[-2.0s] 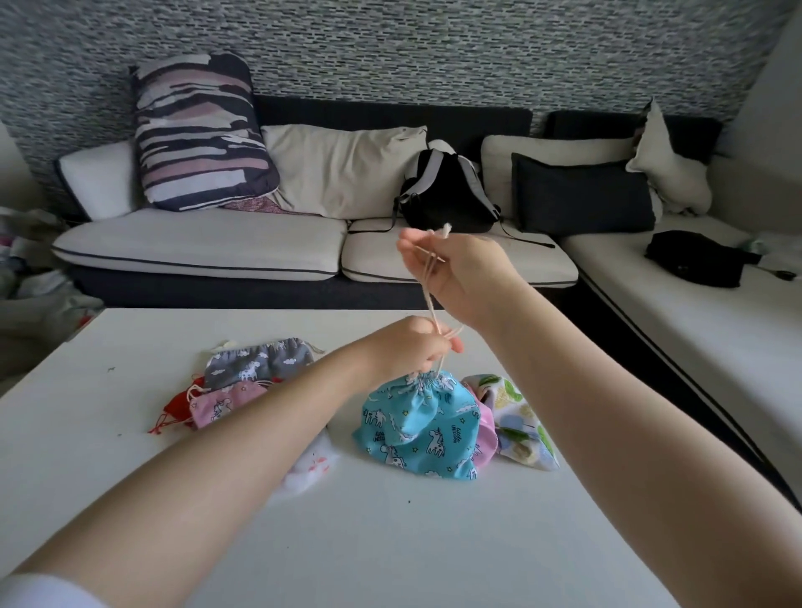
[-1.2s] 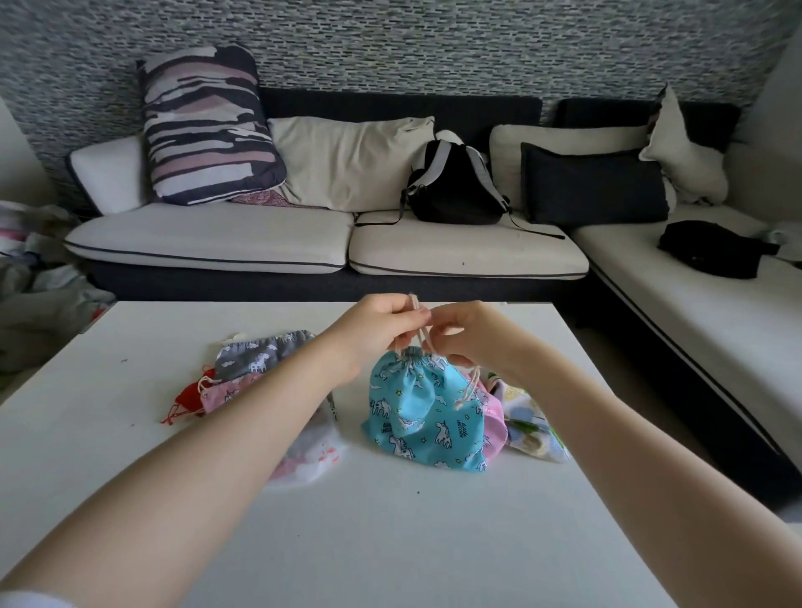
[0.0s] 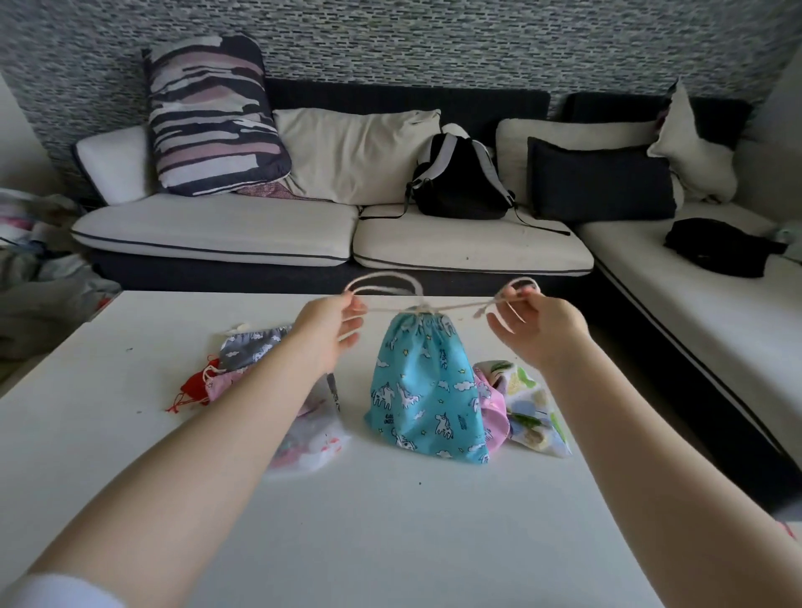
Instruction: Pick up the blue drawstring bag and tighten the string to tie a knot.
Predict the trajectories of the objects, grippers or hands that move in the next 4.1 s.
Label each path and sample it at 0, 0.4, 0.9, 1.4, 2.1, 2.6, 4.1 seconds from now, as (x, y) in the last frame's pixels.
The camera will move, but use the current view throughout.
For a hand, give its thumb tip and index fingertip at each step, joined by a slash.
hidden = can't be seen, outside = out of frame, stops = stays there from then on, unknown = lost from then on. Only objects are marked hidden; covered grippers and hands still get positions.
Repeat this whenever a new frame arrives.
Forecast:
blue unicorn drawstring bag: (426, 391) (432, 406) (432, 411) (429, 416) (423, 435) (422, 451) (429, 444)
left hand: (356, 294)/(366, 305) (379, 321)/(368, 319) (388, 333)/(396, 343) (425, 326)/(437, 346) (437, 327)/(440, 350) (442, 351)/(418, 377) (433, 335)/(434, 327)
right hand: (518, 294)/(516, 289) (497, 316)/(482, 310) (472, 332)/(458, 347) (438, 323)/(469, 339) (442, 302)/(457, 320) (461, 254)/(457, 265) (437, 350)/(452, 376)

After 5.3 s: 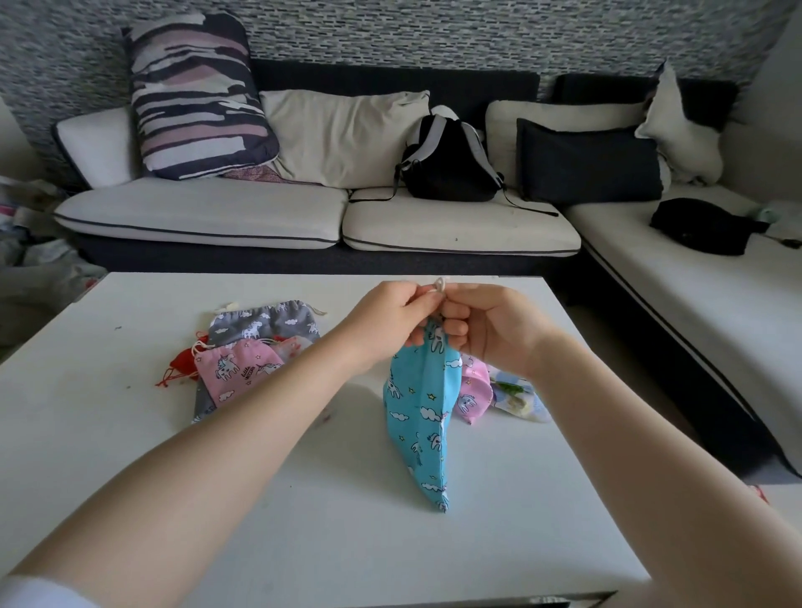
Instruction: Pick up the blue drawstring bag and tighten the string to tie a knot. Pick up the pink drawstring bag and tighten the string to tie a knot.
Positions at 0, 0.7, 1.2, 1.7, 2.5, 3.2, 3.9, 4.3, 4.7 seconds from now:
blue unicorn drawstring bag: (424, 401) (409, 412) (426, 381) (425, 393) (455, 404) (462, 405) stops
pink unicorn drawstring bag: (241, 371) (241, 371) (241, 371) (241, 371) (241, 371) (241, 363) (293, 325) (358, 363) (403, 397)
left hand: (440, 291)/(433, 318) (357, 310)/(357, 316) (402, 256)/(403, 260) (418, 259)/(430, 265) (420, 405)/(425, 402) (259, 363)/(264, 366) (285, 327)/(292, 323) (347, 327)/(353, 320) (368, 327)/(380, 337)
right hand: (441, 292)/(436, 300) (457, 319)/(455, 312) (466, 276)/(479, 290) (466, 257)/(464, 278) (445, 419)/(451, 376) (355, 361)/(354, 368) (318, 330)/(317, 340) (395, 330)/(388, 329) (459, 318)/(434, 336)

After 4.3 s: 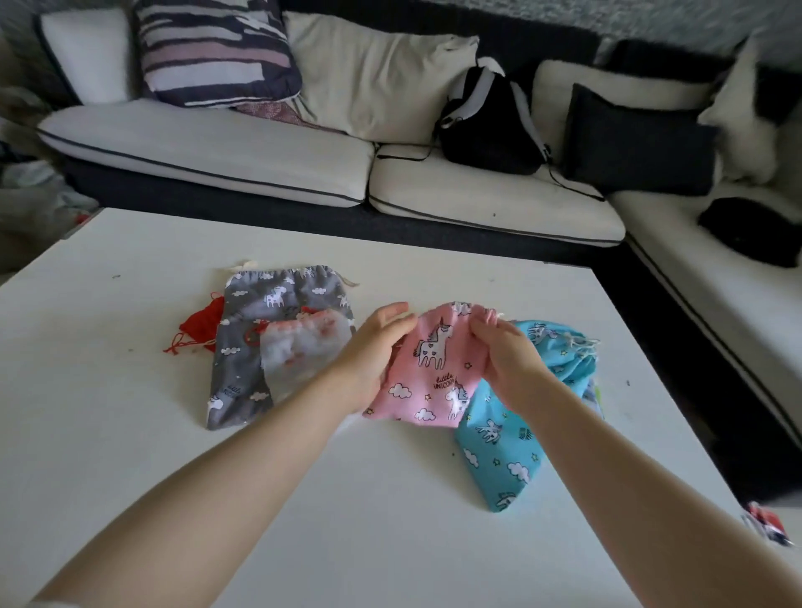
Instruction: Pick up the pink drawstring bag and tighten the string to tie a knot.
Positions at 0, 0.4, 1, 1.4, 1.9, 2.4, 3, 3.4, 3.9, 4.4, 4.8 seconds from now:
pink unicorn drawstring bag: (434, 366) (505, 424) (535, 449) (554, 477) (531, 486) (559, 533) (493, 493) (531, 500) (521, 491) (523, 514) (541, 501)
left hand: (419, 318)/(423, 308) (451, 322)/(459, 334) (444, 317)/(436, 357) (532, 323)/(521, 325) (502, 337)/(528, 358) (566, 390)/(564, 422) (512, 373)/(530, 392) (517, 388)/(526, 400) (505, 391)/(516, 387) (503, 369)/(522, 361) (506, 375)/(523, 359)
right hand: (467, 324)/(461, 323) (561, 323)/(534, 344) (605, 330)/(584, 360) (525, 339)/(516, 379) (584, 304)/(553, 330) (561, 275)/(516, 302) (535, 384)/(543, 410) (520, 407)/(506, 389) (506, 392)/(501, 393) (529, 381)/(523, 395) (513, 385)/(522, 398)

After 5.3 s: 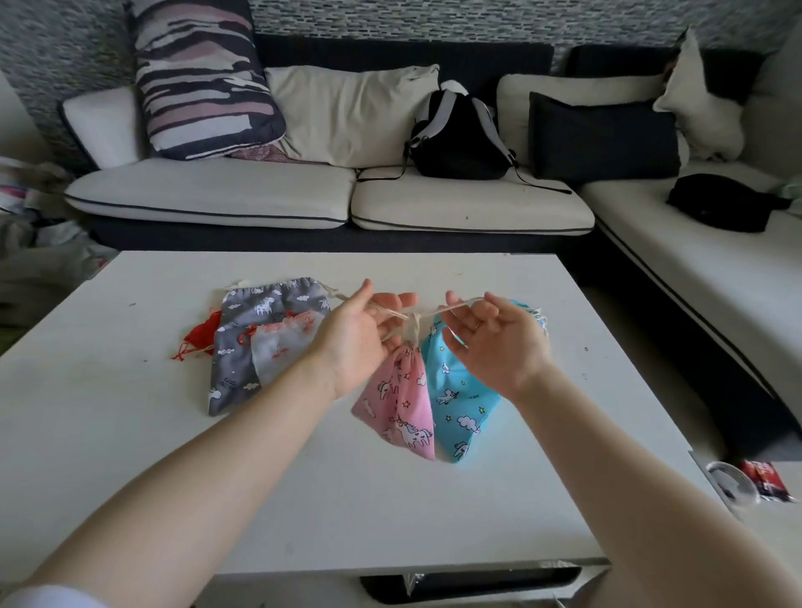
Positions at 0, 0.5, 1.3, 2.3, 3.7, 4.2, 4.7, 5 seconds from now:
pink unicorn drawstring bag: (401, 401) (422, 394) (386, 406) (415, 426) (418, 384) (407, 385) (420, 377) (398, 397)
left hand: (378, 282)/(401, 308) (377, 314)/(377, 336) (422, 326)/(435, 330) (423, 340)/(410, 370) (411, 312)/(406, 310) (428, 319)/(425, 302) (405, 318)/(399, 312) (375, 330)/(377, 326)
right hand: (476, 299)/(490, 319) (474, 301)/(466, 312) (419, 317)/(423, 357) (431, 318)/(386, 284) (423, 315)/(428, 317) (436, 320)/(427, 321) (438, 333)/(435, 320) (424, 347)/(421, 337)

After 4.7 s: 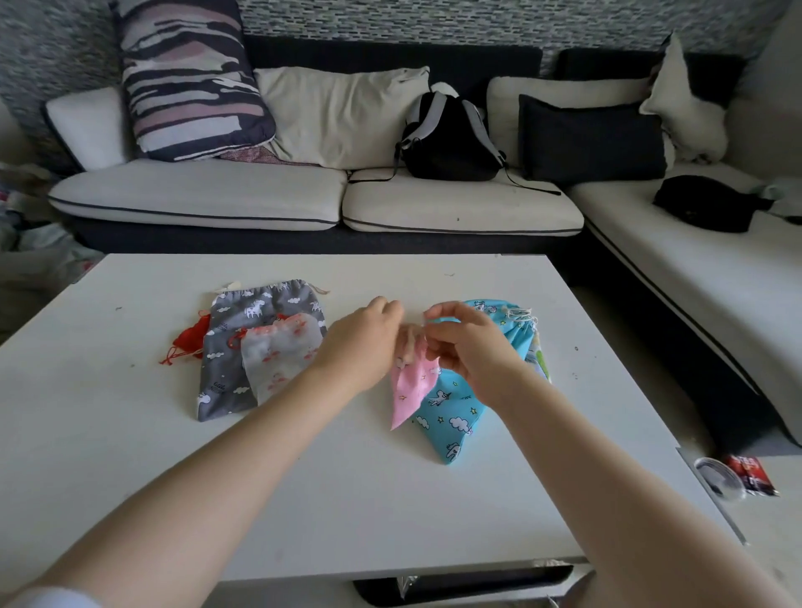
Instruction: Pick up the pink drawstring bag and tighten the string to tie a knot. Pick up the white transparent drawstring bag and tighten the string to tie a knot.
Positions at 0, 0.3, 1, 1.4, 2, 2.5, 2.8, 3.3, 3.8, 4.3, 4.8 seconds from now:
pink unicorn drawstring bag: (412, 379) (391, 400) (434, 383) (460, 359) (444, 338) stops
white translucent bag with red drawstring: (281, 356) (281, 356) (281, 356) (281, 356) (281, 356) (293, 364) (314, 358) (346, 328) (401, 353) (445, 379) (429, 391)
left hand: (396, 320)/(390, 314) (366, 332)/(368, 329) (436, 312)/(445, 334) (434, 334)/(442, 324) (390, 350)/(384, 339) (271, 334)/(241, 338) (300, 317)/(295, 331) (333, 279)/(348, 291) (363, 273)/(379, 295) (393, 280)/(409, 298) (359, 290)/(373, 315)
right hand: (429, 335)/(426, 322) (416, 349)/(412, 339) (477, 328)/(479, 321) (456, 353)/(468, 310) (418, 385)/(433, 344) (368, 343)/(365, 346) (358, 338)/(354, 336) (397, 295)/(386, 304) (474, 286)/(464, 296) (520, 288)/(510, 296) (526, 304)/(507, 315)

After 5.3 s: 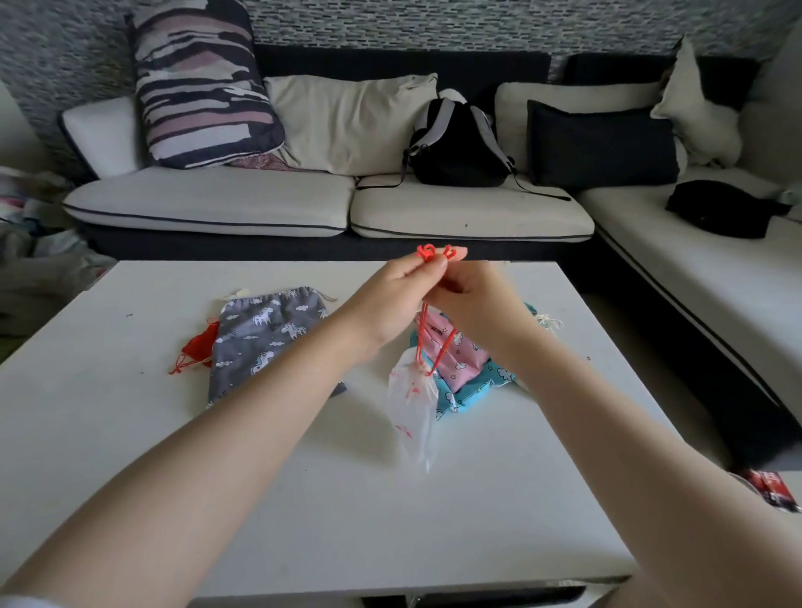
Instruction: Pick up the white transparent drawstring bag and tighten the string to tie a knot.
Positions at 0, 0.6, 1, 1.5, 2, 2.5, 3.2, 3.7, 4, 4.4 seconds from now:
white translucent bag with red drawstring: (414, 404) (414, 414) (424, 410) (405, 422) (416, 424) (409, 420) (426, 421) (440, 419) (465, 436) (462, 427)
left hand: (441, 255)/(466, 241) (417, 332)/(436, 351) (445, 318)/(448, 353) (433, 325)/(434, 351) (440, 340)/(449, 348) (428, 337)/(435, 333) (419, 315)/(428, 334) (405, 328)/(410, 339) (411, 354)/(406, 366) (418, 337)/(403, 367)
right hand: (420, 284)/(425, 299) (473, 251)/(446, 252) (430, 275)/(411, 284) (449, 332)/(447, 344) (426, 362)/(424, 360) (438, 351)/(426, 361) (461, 328)/(455, 332) (483, 332)/(478, 335) (467, 329)/(461, 350) (459, 342)/(462, 362)

